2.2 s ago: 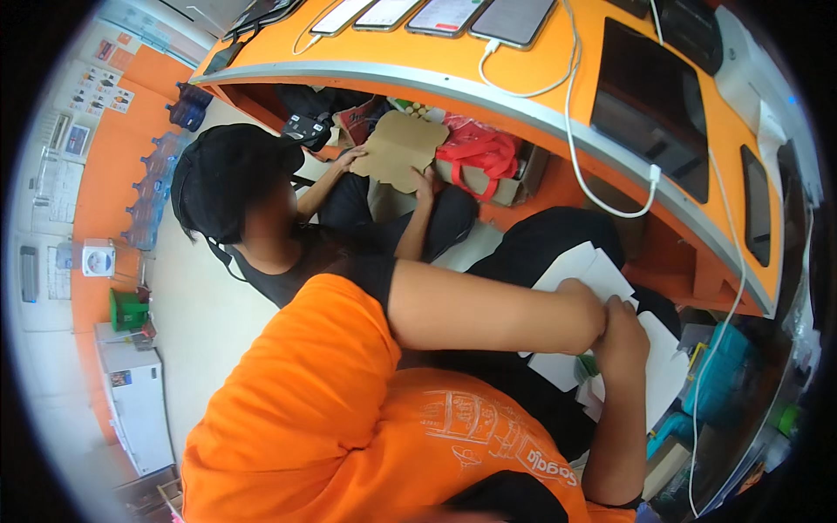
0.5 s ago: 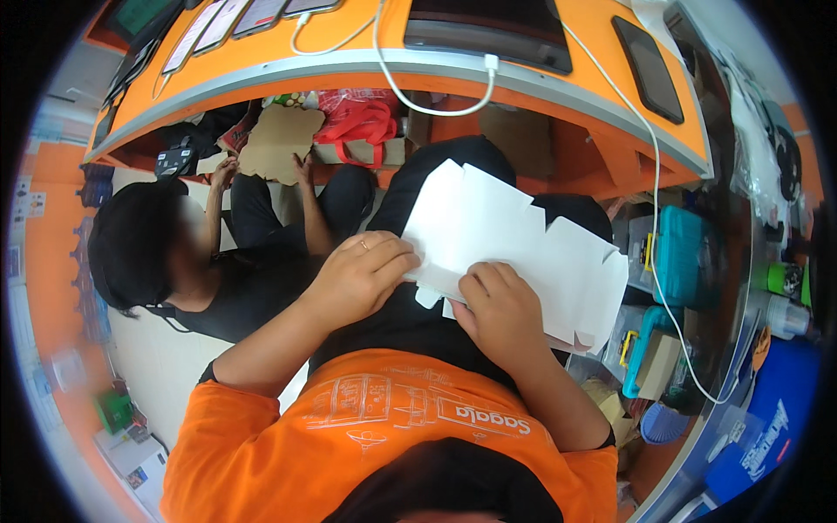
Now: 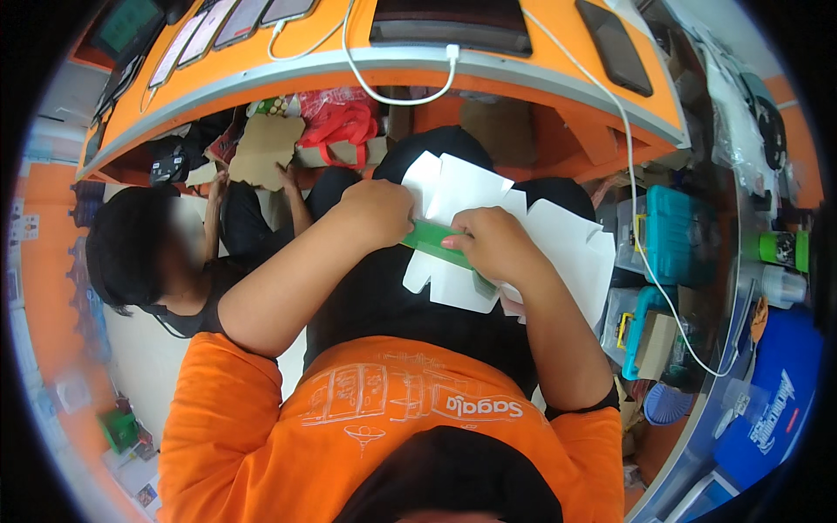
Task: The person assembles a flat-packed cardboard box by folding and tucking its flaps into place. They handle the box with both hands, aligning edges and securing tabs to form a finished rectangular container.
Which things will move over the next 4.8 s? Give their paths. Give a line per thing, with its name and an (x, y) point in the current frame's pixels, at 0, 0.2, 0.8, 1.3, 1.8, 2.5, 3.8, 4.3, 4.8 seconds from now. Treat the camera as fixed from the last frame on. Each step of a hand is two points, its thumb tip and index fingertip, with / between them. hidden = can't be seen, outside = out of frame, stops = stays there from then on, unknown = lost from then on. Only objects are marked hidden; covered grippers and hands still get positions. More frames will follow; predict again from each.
stack of creased orange-and-green box blanks: (458, 229) (455, 227) (447, 229) (453, 201) (475, 202) (470, 221) (444, 255) (435, 261) (450, 266)
left hand: (404, 227)/(399, 220) (406, 229)/(403, 220) (382, 270)/(382, 240) (413, 289)/(406, 220) (444, 288)/(447, 239) (420, 252)/(423, 237) (424, 225)/(427, 236) (409, 210)/(419, 219) (411, 237)/(414, 208)
right hand: (447, 243)/(457, 234) (451, 241)/(458, 232) (423, 287)/(440, 266) (433, 287)/(435, 252) (453, 309)/(456, 267) (441, 244)/(495, 206) (436, 248)/(444, 229) (454, 235)/(450, 188) (459, 237)/(465, 228)

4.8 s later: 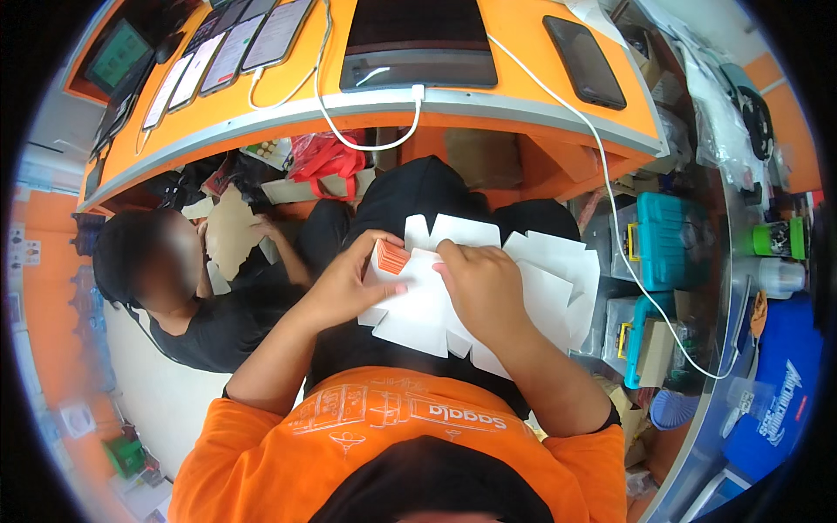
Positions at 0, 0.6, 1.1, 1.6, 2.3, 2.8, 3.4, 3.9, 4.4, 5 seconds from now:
stack of creased orange-and-green box blanks: (434, 298) (472, 305) (461, 315) (460, 323) (479, 297) (484, 302) (438, 289) (436, 286) (432, 285) (445, 299)
left hand: (396, 273)/(397, 245) (387, 295)/(398, 276) (411, 280)/(413, 266) (419, 305)/(425, 297) (454, 288)/(442, 284) (450, 299)/(444, 289) (382, 253)/(387, 245) (379, 256)/(386, 239) (446, 298)/(470, 266) (454, 267)/(466, 260)
right hand: (442, 270)/(446, 260) (424, 315)/(424, 277) (477, 271)/(461, 250) (476, 293)/(465, 268) (476, 313)/(469, 290) (539, 278)/(530, 247) (509, 248)/(511, 236) (494, 280)/(492, 267) (500, 294)/(494, 268) (536, 289)/(531, 266)

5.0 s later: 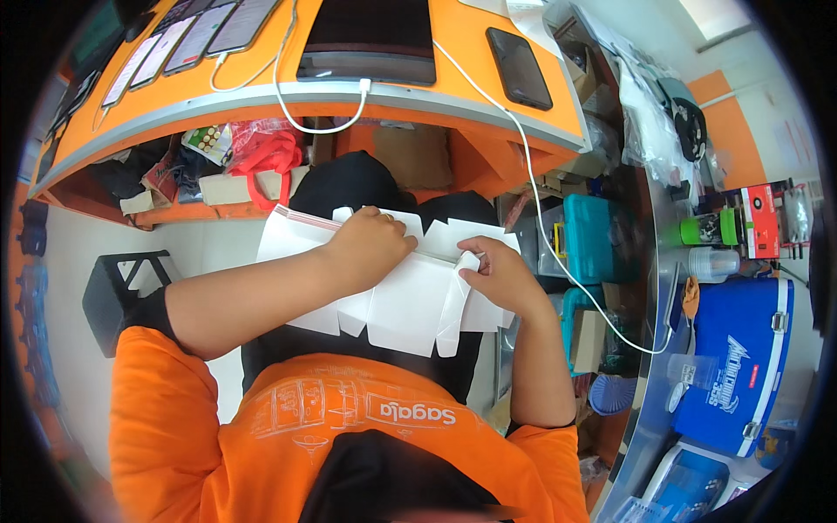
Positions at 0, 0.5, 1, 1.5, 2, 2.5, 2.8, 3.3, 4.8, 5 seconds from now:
stack of creased orange-and-green box blanks: (377, 284) (392, 272) (394, 269) (417, 264) (416, 256) (313, 216) (316, 190) (435, 265) (253, 363) (261, 355)
bunch of flat white box blanks: (477, 248) (477, 248) (477, 248) (477, 248) (477, 248) (477, 248) (477, 248) (477, 248) (419, 265) (416, 264)
left hand: (386, 252)/(396, 246) (414, 238)/(419, 234) (415, 237)/(420, 229) (408, 234)/(419, 220) (276, 272)/(282, 143) (180, 206)/(190, 182) (286, 176)/(301, 132) (386, 247)/(434, 156) (111, 256)/(142, 266) (113, 253)/(144, 260)
right hand: (464, 273)/(458, 253) (479, 269)/(483, 262) (480, 287)/(486, 262) (492, 285)/(503, 261) (528, 284)/(521, 268) (478, 241)/(473, 208) (458, 243)/(468, 203) (474, 301)/(459, 252) (510, 275)/(515, 264) (503, 272)/(492, 264)

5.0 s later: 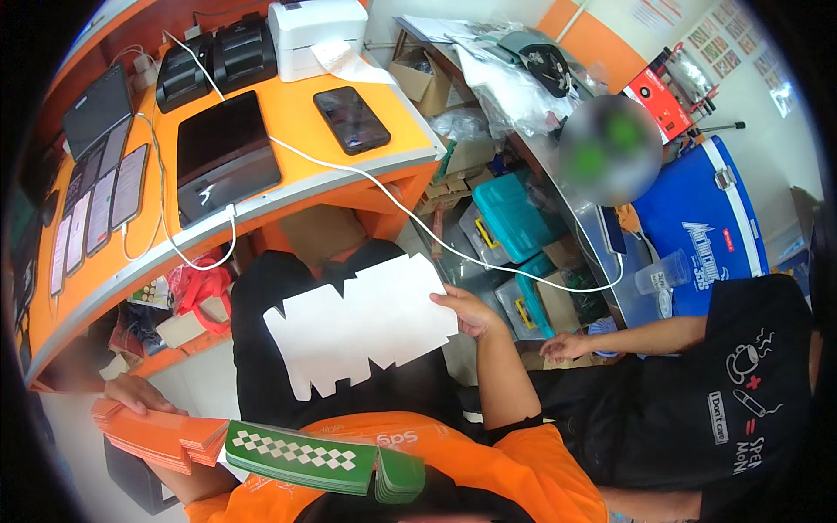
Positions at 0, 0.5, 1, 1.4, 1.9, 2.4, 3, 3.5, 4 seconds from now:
stack of creased orange-and-green box blanks: (255, 452) (256, 440) (254, 419) (250, 420) (229, 439) (214, 290) (349, 327) (350, 332) (346, 348)
bunch of flat white box blanks: (361, 323) (361, 327) (356, 328) (351, 330) (402, 316) (566, 216) hidden hidden hidden
left hand: (116, 416)/(140, 414) (109, 399)/(141, 397) (105, 404)/(142, 395) (102, 406)/(142, 399) (90, 397)/(112, 408) (105, 364)/(106, 335) (269, 324)/(258, 302) (262, 332)/(244, 299) (296, 337)/(289, 300)
right hand: (432, 294)/(422, 292) (431, 309)/(442, 292) (421, 311)/(445, 290) (418, 315)/(441, 296) (495, 319)/(497, 282) (596, 325)/(571, 286) (431, 302)/(426, 286) (436, 298)/(438, 266) (407, 310)/(386, 280)

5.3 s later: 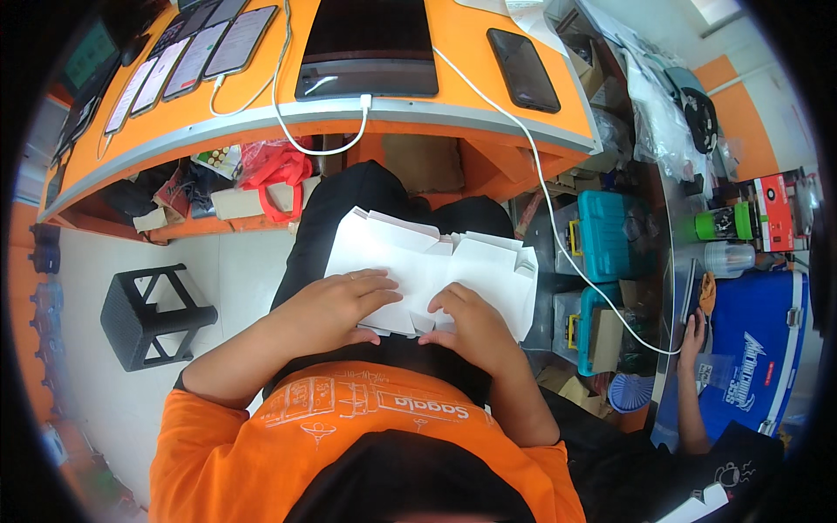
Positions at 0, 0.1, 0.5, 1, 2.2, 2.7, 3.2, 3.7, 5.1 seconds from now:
stack of creased orange-and-green box blanks: (425, 277) (426, 278) (427, 275) (433, 282) (399, 287) (420, 326) stops
"joy in every bite" cardboard box: hidden hidden hidden (449, 273) (433, 250) (504, 210) (453, 271) (533, 237) (322, 197)
left hand: (373, 339)/(395, 297) (372, 338)/(394, 299) (377, 337)/(389, 295) (378, 343)/(397, 283) (374, 328)/(362, 320) (361, 311)/(342, 198) (413, 255)/(422, 242) (445, 361)/(453, 354) (430, 314)/(427, 276)
right hand: (424, 340)/(436, 313) (426, 334)/(438, 310) (441, 314)/(442, 309) (470, 303)/(469, 298) (512, 259)/(512, 254) (599, 276)/(595, 269) (543, 282)/(549, 257) (496, 301)/(507, 300) (450, 297)/(447, 280)

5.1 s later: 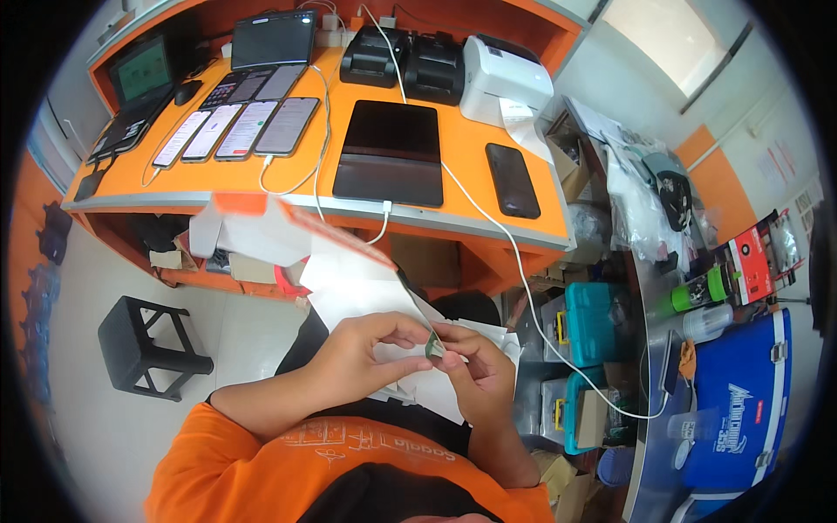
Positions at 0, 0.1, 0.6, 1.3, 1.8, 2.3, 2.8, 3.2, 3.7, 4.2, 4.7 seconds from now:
"joy in every bite" cardboard box: (351, 272) (345, 257) (376, 225) (357, 224) (348, 236) (359, 288) (369, 304) (349, 331) (339, 341) (347, 337) (353, 326)
left hand: (425, 370)/(425, 340) (422, 362)/(423, 337) (421, 356)/(424, 335) (420, 347)/(423, 327) (422, 346)/(425, 321) (408, 335)/(413, 308) (393, 303)/(397, 289) (391, 339)/(407, 310) (394, 355)/(407, 324) (395, 361)/(407, 330) (397, 361)/(407, 332)
right hand: (442, 357)/(440, 345) (445, 354)/(439, 345) (449, 347)/(437, 342) (438, 349)/(438, 338) (418, 359)/(428, 347) (454, 347)/(470, 350) (464, 344)/(479, 340) (424, 346)/(444, 318) (424, 356)/(437, 336) (436, 354)/(436, 339) (432, 353)/(437, 343)

